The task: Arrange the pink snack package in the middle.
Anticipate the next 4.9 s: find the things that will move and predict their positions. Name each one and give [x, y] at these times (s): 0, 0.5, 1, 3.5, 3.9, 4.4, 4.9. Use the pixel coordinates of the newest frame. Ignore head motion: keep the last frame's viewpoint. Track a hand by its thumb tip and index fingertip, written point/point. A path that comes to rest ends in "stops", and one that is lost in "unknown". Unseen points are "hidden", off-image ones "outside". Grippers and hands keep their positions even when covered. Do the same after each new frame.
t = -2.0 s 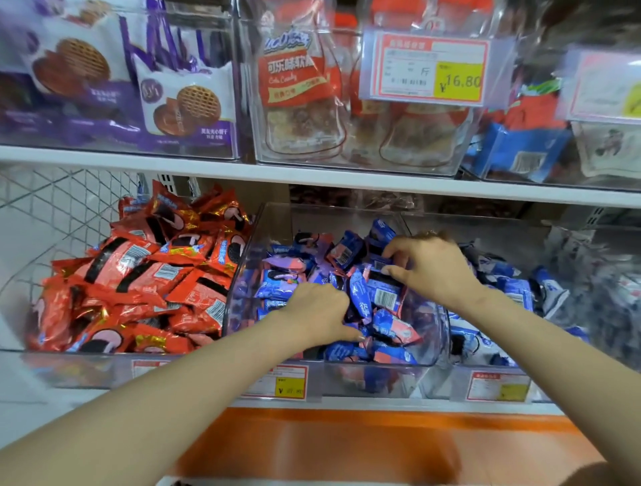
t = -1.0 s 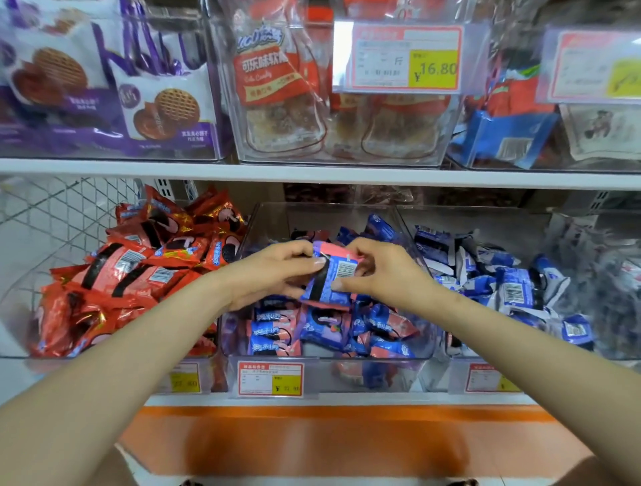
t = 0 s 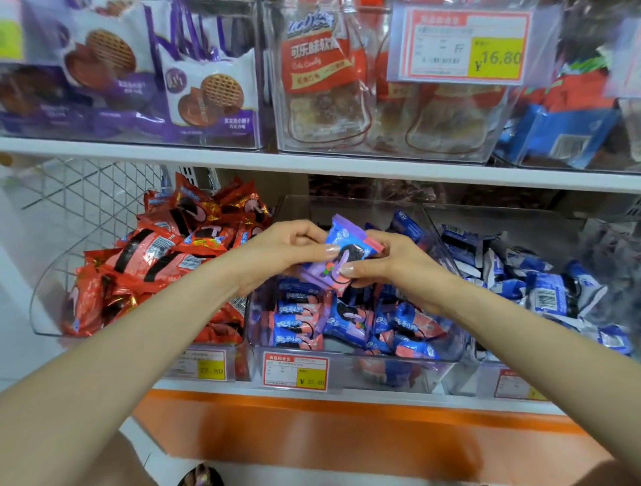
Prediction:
pink and blue snack package: [340, 253] [318, 314] [291, 338] stops
left hand: [335, 255]/[332, 249] [287, 231]/[289, 233] [289, 249]/[294, 245] [277, 319]/[284, 293] [293, 271]/[287, 272] [288, 270]/[286, 274] [301, 262]/[298, 235]
right hand: [337, 273]/[337, 254] [331, 319]/[321, 295] [314, 349]/[293, 338] [296, 350]/[316, 352] [307, 355]/[328, 359] [311, 313]/[308, 315] [329, 274]/[324, 279]

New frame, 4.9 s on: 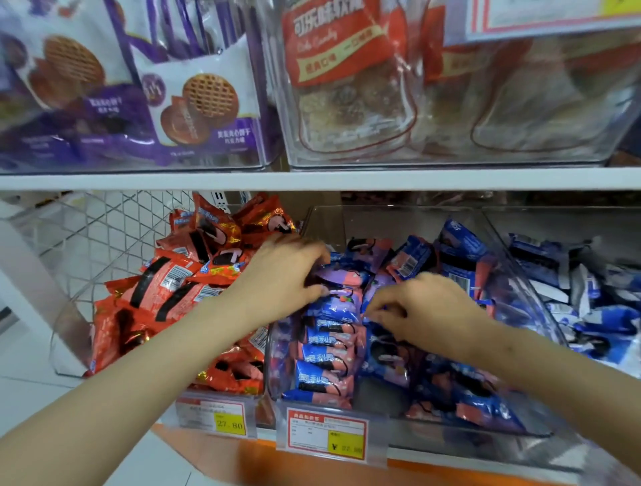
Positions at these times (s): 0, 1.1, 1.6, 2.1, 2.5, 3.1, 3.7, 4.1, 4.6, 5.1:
pink and blue snack package: [367, 252] [341, 219] [330, 243] [324, 245] [319, 244] [319, 244] hidden hidden hidden hidden
pink and blue snack package: hidden hidden hidden hidden [352, 259] [358, 254] [329, 263] [297, 255] [319, 249] [345, 253]
left hand: [333, 288]/[329, 255] [288, 271]/[286, 261] [276, 272]/[275, 271] [291, 287]/[288, 263] [299, 300]/[296, 253] [304, 280]/[295, 246] [320, 256]/[307, 245] [284, 245]/[273, 236] [306, 243]/[294, 225] [305, 275]/[300, 250]
right hand: [367, 304]/[361, 308] [346, 237]/[351, 212] [343, 247]/[335, 214] [341, 225]/[331, 213] [341, 254]/[331, 246] [366, 251]/[351, 238] [401, 249]/[378, 239] [357, 272]/[350, 262] [349, 236]/[332, 213] [347, 254]/[353, 242]

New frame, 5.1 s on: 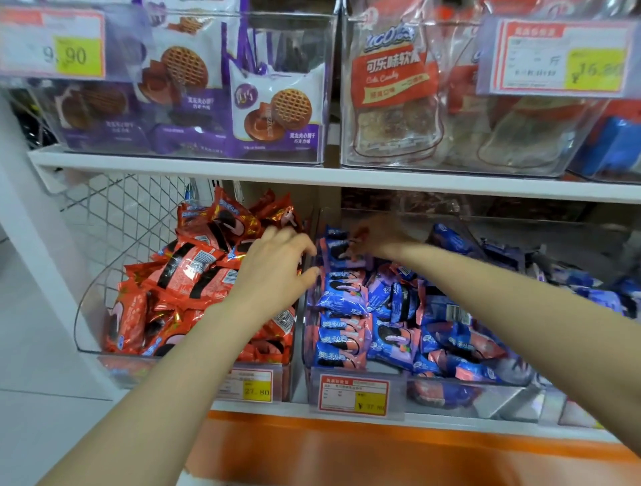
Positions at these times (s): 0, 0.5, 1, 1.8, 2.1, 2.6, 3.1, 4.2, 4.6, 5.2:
pink and blue snack package: hidden hidden hidden [346, 261] [356, 251] [345, 260] [337, 261] [336, 260] [343, 256] [343, 256]
left hand: [322, 262]/[316, 242] [318, 265]/[316, 245] [319, 265]/[318, 246] [351, 266]/[334, 229] [348, 262]/[338, 235] [319, 260]/[317, 240] [319, 259]/[319, 243] [317, 260]/[319, 246] [319, 256]/[321, 239] [335, 252]/[338, 245]
right hand: [348, 251]/[351, 241] [344, 255]/[347, 240] [339, 253]/[345, 238] [343, 294]/[350, 251] [359, 270]/[359, 242] [347, 267]/[353, 250] [341, 260]/[349, 249] [333, 259]/[339, 240] [350, 248]/[352, 232] [378, 298]/[384, 267]

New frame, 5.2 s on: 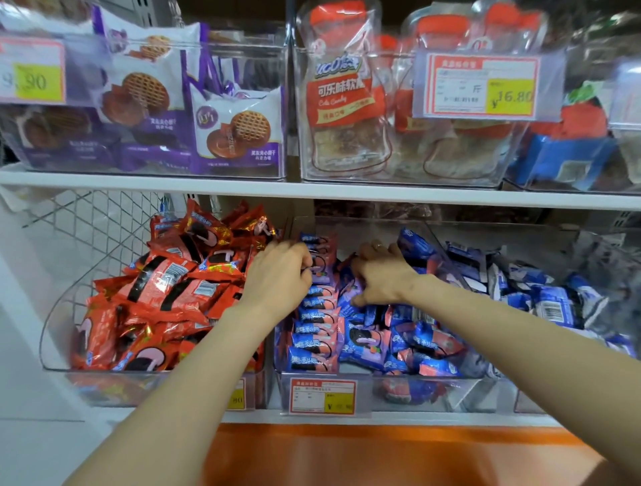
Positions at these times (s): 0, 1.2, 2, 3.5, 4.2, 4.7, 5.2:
pink and blue snack package: [353, 300] [317, 278] [310, 277] [310, 277] [310, 277] [310, 277] hidden
pink and blue snack package: hidden hidden [364, 277] [370, 284] [362, 289] [314, 290] [320, 298]
left hand: [306, 260]/[309, 253] [273, 238]/[268, 229] [284, 248]/[287, 241] [372, 280]/[364, 275] [326, 267]/[321, 267] [287, 240]/[286, 238] [318, 251]/[317, 250]
right hand: [351, 302]/[357, 272] [317, 281]/[327, 257] [352, 247]/[348, 234] [376, 287]/[373, 264] [367, 298]/[373, 282] [315, 291]/[333, 273] [373, 257]/[356, 252]

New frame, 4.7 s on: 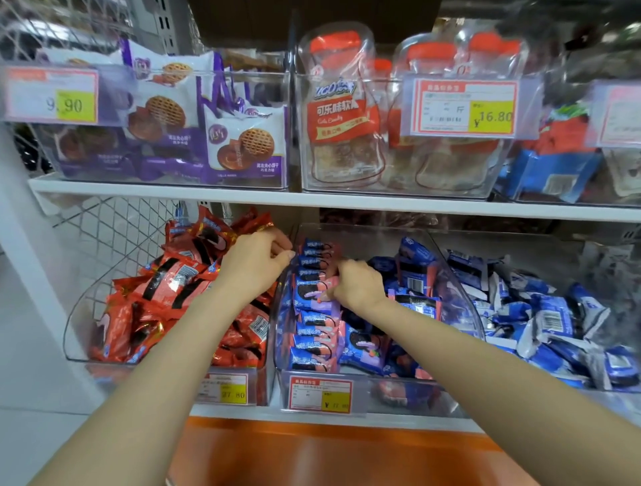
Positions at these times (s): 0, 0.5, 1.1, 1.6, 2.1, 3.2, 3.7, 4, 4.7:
pink and blue snack package: hidden [362, 279] [366, 289] [365, 273] [325, 312] [322, 303] [321, 304] [310, 286] hidden
pink and blue snack package: [364, 350] [364, 350] [364, 350] [364, 350] [364, 350] [364, 350] [364, 350] [363, 352] [333, 305]
left hand: [290, 246]/[290, 244] [319, 257]/[319, 256] [360, 270]/[353, 275] [359, 273]/[355, 266] [332, 307]/[332, 292] [313, 311]/[324, 270] [317, 312]/[332, 267] [373, 342]/[367, 305] [336, 306]/[338, 289]
right hand: [317, 295]/[335, 278] [373, 263]/[357, 258] [388, 278]/[388, 278] [370, 275]/[369, 265] [394, 277]/[389, 279] [399, 282]/[395, 286] [398, 284]/[394, 288] [399, 284]/[396, 287] [404, 279]/[399, 282]

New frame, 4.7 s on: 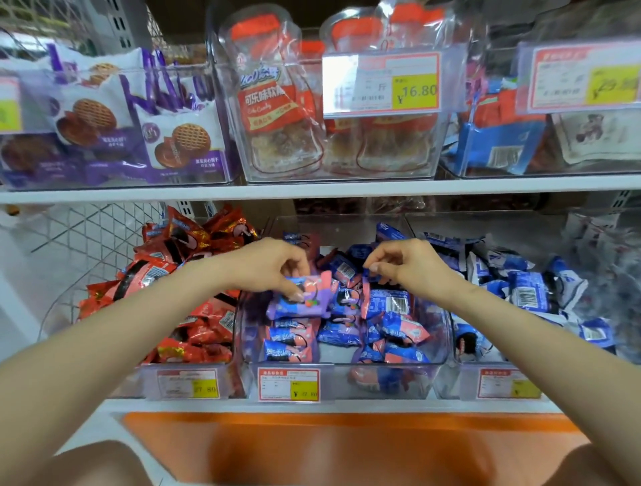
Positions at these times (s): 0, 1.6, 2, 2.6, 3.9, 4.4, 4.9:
pink and blue snack package: [302, 296] [289, 311] [289, 311] [289, 311] hidden hidden hidden
pink and blue snack package: [343, 269] [343, 264] [312, 239] [304, 291] [284, 287] [284, 287] hidden
pink and blue snack package: [388, 303] [376, 298] [372, 265] [389, 264] [316, 313] [277, 345] [286, 342]
left hand: [304, 297]/[306, 280] [338, 270]/[339, 240] [312, 250]/[317, 252] [311, 304]/[304, 290] [277, 280]/[277, 262] [261, 272]/[260, 266] [309, 338]/[321, 304]
right hand: [373, 265]/[368, 269] [374, 304]/[366, 272] [370, 270]/[368, 250] [385, 258]/[376, 256] [325, 324]/[313, 296] [296, 350]/[289, 335] [365, 281]/[360, 266]

